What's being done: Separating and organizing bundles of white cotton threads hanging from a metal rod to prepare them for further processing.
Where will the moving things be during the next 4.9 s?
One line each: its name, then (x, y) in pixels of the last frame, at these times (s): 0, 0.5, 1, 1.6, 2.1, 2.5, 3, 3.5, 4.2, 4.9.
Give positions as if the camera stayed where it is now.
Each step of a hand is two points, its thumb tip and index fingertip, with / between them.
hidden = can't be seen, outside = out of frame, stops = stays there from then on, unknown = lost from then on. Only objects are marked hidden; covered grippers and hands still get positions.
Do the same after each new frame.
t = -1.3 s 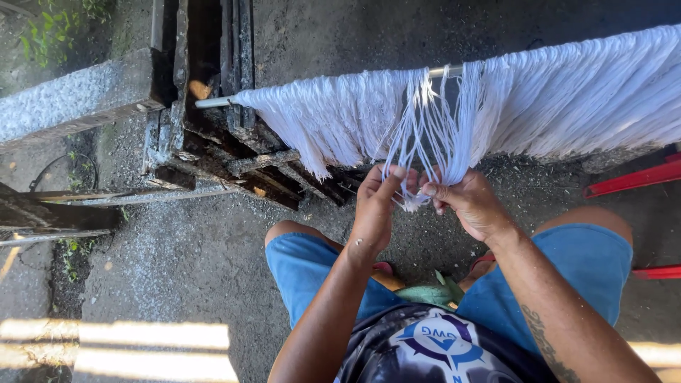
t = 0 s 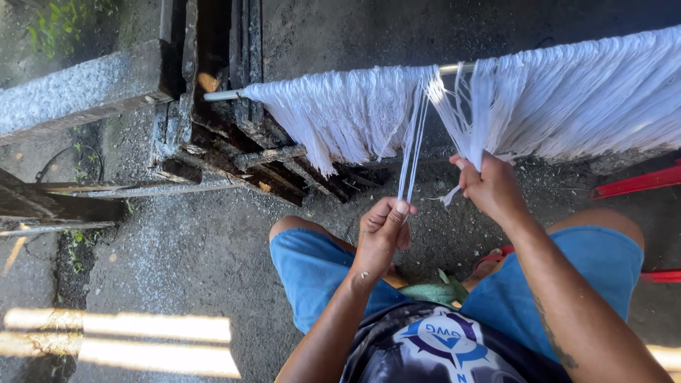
white cotton thread bundle: hidden hidden hidden hidden (440, 95) (440, 130) (440, 141) (440, 134) (429, 137) (438, 129)
left hand: (403, 202)/(414, 212) (416, 207)/(430, 206) (439, 249)/(442, 251) (398, 90)/(394, 54) (395, 90)/(394, 63) (437, 140)/(433, 111) (446, 185)/(444, 189) (445, 180)/(442, 180) (421, 190)/(426, 195) (396, 174)/(402, 175)
right hand: (454, 155)/(458, 180) (432, 186)/(429, 185) (459, 178)/(449, 190) (427, 109)/(427, 92) (442, 77)/(437, 82) (422, 192)/(415, 202) (447, 170)/(443, 165) (441, 190)/(446, 187) (444, 179)/(435, 179) (442, 175)/(443, 178)

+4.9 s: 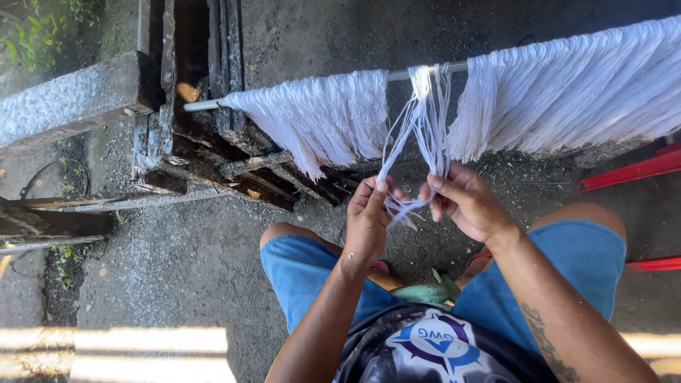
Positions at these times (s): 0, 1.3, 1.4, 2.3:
white cotton thread bundle: (422, 136) (427, 139) (425, 142) (451, 140)
left hand: (384, 182)/(389, 182) (405, 203)/(409, 207) (412, 207)/(413, 208) (371, 193)/(374, 198)
right hand: (429, 181)/(430, 184) (436, 184)/(430, 182) (421, 188)/(419, 195) (470, 187)/(470, 199)

